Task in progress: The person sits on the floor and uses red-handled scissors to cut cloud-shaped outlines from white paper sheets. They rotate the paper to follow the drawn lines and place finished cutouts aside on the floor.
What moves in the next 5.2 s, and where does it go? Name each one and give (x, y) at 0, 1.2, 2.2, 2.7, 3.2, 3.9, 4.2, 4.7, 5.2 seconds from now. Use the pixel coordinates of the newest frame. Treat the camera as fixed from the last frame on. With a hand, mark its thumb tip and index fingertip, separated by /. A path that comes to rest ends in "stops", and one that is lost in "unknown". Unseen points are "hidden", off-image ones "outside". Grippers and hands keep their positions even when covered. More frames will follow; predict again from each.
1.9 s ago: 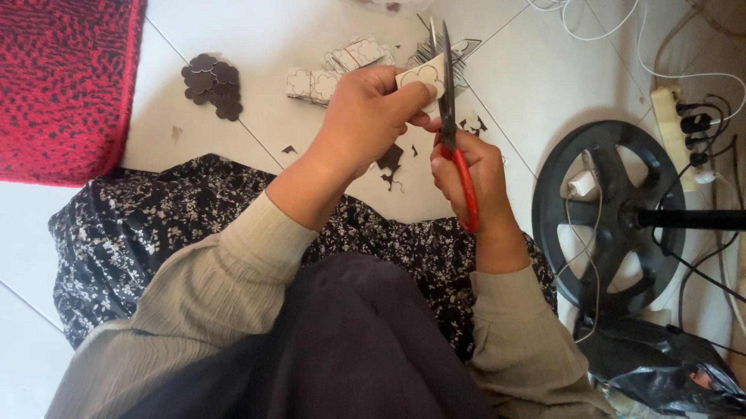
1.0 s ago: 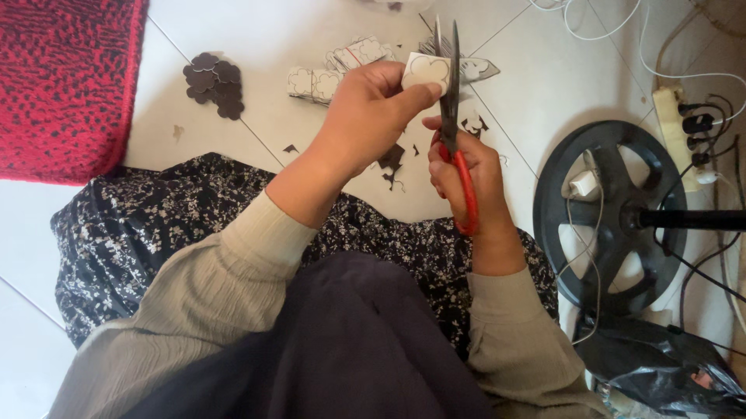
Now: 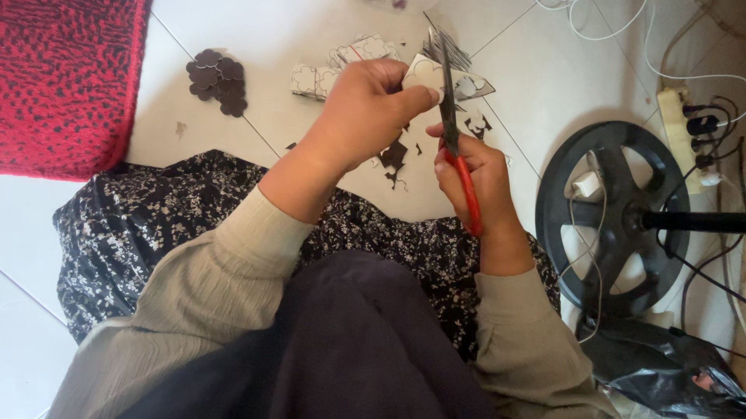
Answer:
red-handled scissors: (451, 137) (431, 145) (437, 128) (447, 121) (451, 115) (447, 124) (447, 120) (442, 129) (442, 132)
white paper piece with cloud outline: (424, 79) (402, 101) (415, 95) (431, 91) (438, 88) (428, 93) (432, 90) (418, 95) (413, 93)
left hand: (431, 94)/(413, 112) (405, 117)/(387, 125) (415, 98)/(410, 102) (431, 94)/(420, 100) (440, 90)/(423, 97) (431, 93)/(420, 102) (434, 91)/(418, 102) (416, 94)/(411, 100) (419, 91)/(417, 99)
right hand: (437, 166)/(427, 133) (426, 183)/(411, 148) (425, 167)/(417, 154) (426, 154)/(421, 142) (430, 147)/(424, 135) (428, 155)/(426, 148) (428, 148)/(425, 145) (428, 161)/(419, 129) (431, 165)/(420, 134)

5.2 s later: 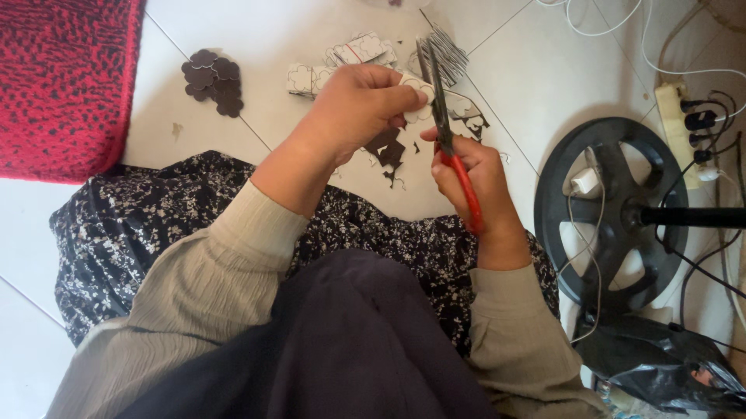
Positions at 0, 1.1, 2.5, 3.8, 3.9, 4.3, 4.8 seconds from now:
white paper piece with cloud outline: (416, 97) (420, 95) (427, 73) (426, 73) stops
left hand: (422, 94)/(420, 102) (426, 92)/(421, 108) (430, 79)/(432, 87) (434, 80)/(424, 100) (435, 81)/(425, 101) (433, 81)/(421, 101) (429, 81)/(415, 99)
right hand: (435, 168)/(423, 138) (433, 167)/(422, 132) (431, 154)/(422, 125) (430, 158)/(423, 122) (429, 158)/(422, 122) (432, 159)/(422, 127) (434, 163)/(422, 133)

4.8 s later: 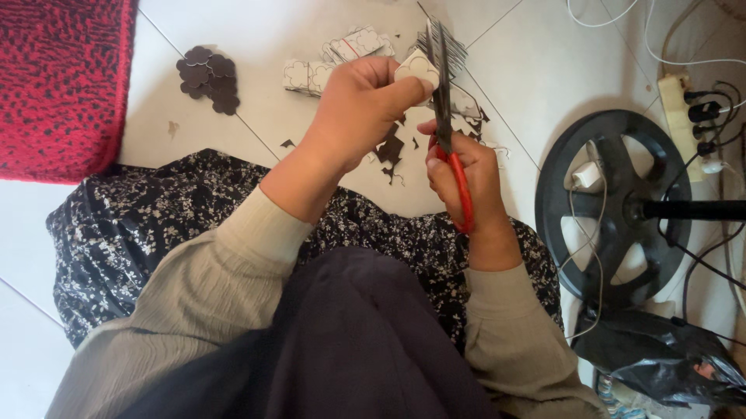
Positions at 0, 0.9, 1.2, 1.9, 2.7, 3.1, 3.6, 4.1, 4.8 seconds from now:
red-handled scissors: (444, 128) (442, 127) (442, 123) (445, 120) (439, 130) (435, 136) (429, 143) (428, 141) (435, 134)
white paper piece with cloud outline: (417, 72) (417, 65) (424, 57) (430, 65) (417, 73) (408, 80) (402, 100) (400, 99) (416, 98)
left hand: (425, 80)/(412, 99) (422, 82)/(418, 90) (425, 76)/(431, 85) (432, 79)/(427, 97) (418, 85)/(410, 101) (407, 93)/(406, 104) (404, 112)/(396, 119) (405, 107)/(396, 117) (421, 104)/(414, 100)
right hand: (431, 162)/(420, 132) (429, 161)/(417, 134) (425, 159)/(416, 127) (426, 157)/(418, 124) (425, 165)/(414, 134) (424, 172)/(413, 140) (421, 181)/(405, 146) (422, 178)/(406, 147) (422, 170)/(412, 151)

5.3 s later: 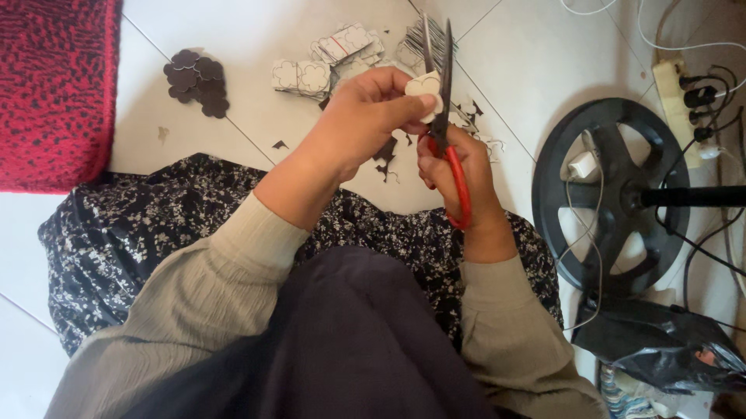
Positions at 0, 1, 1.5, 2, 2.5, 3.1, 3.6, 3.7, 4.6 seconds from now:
white paper piece with cloud outline: (424, 95) (435, 94) (434, 93) (433, 93) (428, 95) (421, 95) (405, 100) stops
left hand: (429, 100)/(424, 101) (440, 95)/(425, 105) (437, 98)/(431, 100) (433, 86)/(433, 93) (427, 88)/(430, 92) (418, 86)/(416, 100) (404, 95)/(399, 104) stops
right hand: (423, 161)/(419, 146) (431, 152)/(424, 145) (433, 154)/(430, 150) (431, 156)/(428, 141) (431, 157)/(424, 133) (431, 160)/(419, 130) (426, 167)/(413, 142) stops

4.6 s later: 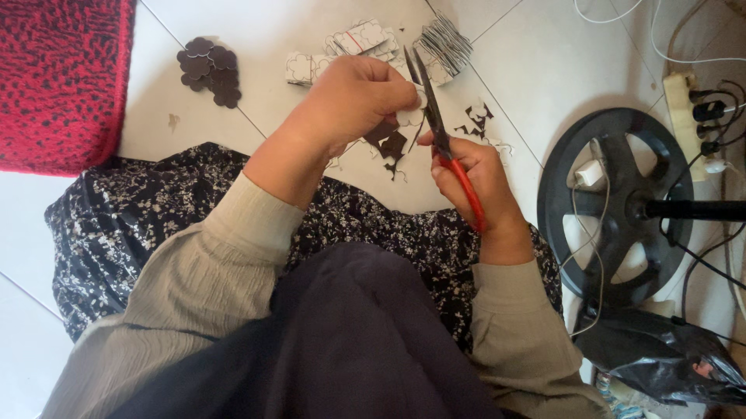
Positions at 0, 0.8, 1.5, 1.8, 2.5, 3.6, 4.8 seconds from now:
red-handled scissors: (439, 136) (447, 119) (449, 116) (450, 117) (441, 122) (435, 129) (442, 125)
white paper piece with cloud outline: (411, 101) (429, 63) (432, 65) (431, 63) (420, 71) (412, 86) (426, 99)
left hand: (412, 95)/(407, 104) (432, 73)/(419, 90) (434, 73)/(420, 90) (433, 70)/(421, 87) (421, 77)/(405, 89) (415, 93)/(395, 74) (425, 95)/(420, 95)
right hand: (434, 169)/(418, 145) (431, 152)/(423, 122) (432, 152)/(424, 122) (432, 151)/(423, 123) (426, 155)/(419, 125) (422, 167)/(410, 132) (426, 162)/(422, 156)

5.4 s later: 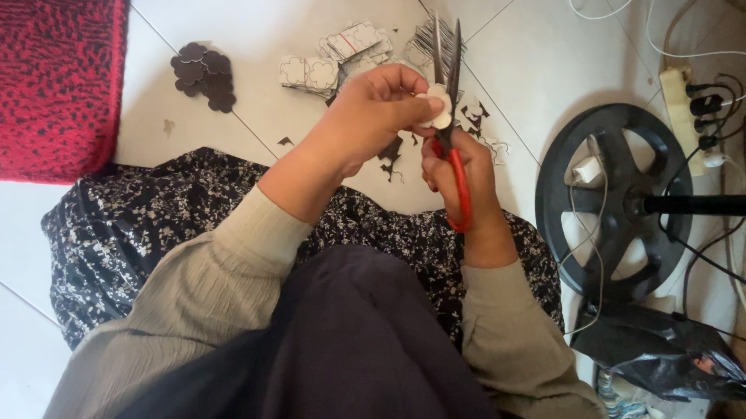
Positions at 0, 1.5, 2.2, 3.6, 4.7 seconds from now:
red-handled scissors: (446, 127) (445, 130) (440, 135) (436, 137) (432, 128)
white paper piece with cloud outline: (434, 106) (428, 104) (417, 111) (412, 114) hidden
left hand: (438, 102)/(429, 96) (428, 87)/(426, 92) (416, 97)/(415, 101) (416, 97)/(408, 106) (322, 50)/(316, 48)
right hand: (428, 162)/(424, 151) (430, 162)/(423, 138) (431, 172)/(419, 136) (426, 173)/(418, 136) (419, 155)/(430, 124)

